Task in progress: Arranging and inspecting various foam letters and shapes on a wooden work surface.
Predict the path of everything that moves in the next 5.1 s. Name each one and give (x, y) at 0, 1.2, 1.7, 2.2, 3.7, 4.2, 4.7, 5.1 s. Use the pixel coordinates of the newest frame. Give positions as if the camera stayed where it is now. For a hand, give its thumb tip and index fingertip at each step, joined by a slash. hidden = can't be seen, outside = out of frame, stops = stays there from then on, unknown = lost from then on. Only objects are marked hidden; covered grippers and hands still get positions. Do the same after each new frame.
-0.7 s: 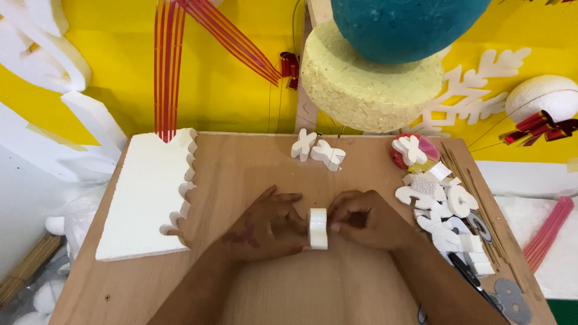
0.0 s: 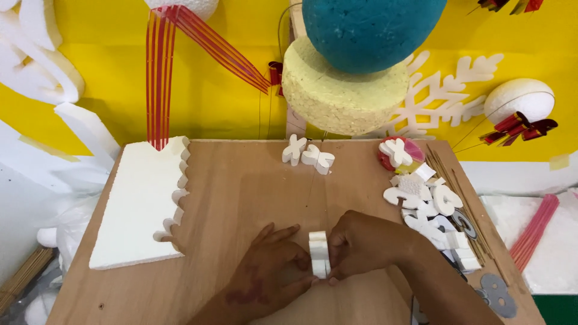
thick white foam letter X: (317, 254) (316, 256) (316, 256) (316, 256) (316, 257) (317, 266) (329, 180) (307, 180)
thin white foam letter X: (325, 254) (385, 223) (441, 206) hidden hidden (440, 216) stops
white foam letter X: (396, 152) (396, 152) (396, 152) (390, 148) (350, 148) stops
left hand: (312, 281)/(304, 269) (309, 282)/(303, 268) (311, 280)/(306, 268) (310, 281)/(306, 267) (309, 281)/(302, 269) (310, 286)/(314, 262) (268, 217)/(273, 205) (285, 193)/(296, 182)
right hand: (332, 283)/(335, 273) (385, 239)/(398, 241) (438, 197)/(468, 194) (378, 156)/(397, 132) (355, 164)/(363, 116) (321, 288)/(311, 258) (340, 194)/(334, 173) (322, 191)/(310, 174)

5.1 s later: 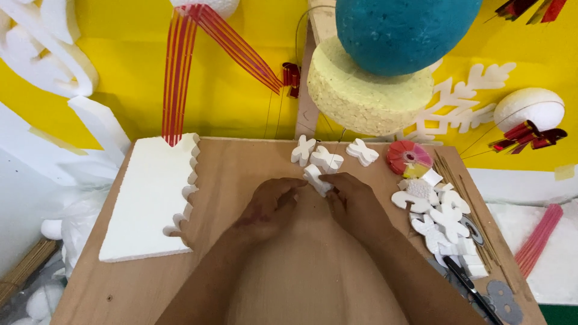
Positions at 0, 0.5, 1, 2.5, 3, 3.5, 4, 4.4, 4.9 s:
left hand: (294, 191)/(305, 181) (297, 201)/(308, 186) (298, 204)/(309, 185) (297, 203)/(309, 191) (299, 203)/(310, 193) (299, 205)/(309, 194) stops
right hand: (331, 191)/(320, 174) (328, 191)/(317, 181) (327, 191)/(322, 181) (324, 192)/(322, 186) (325, 193)/(322, 188) (325, 195)/(321, 189) stops

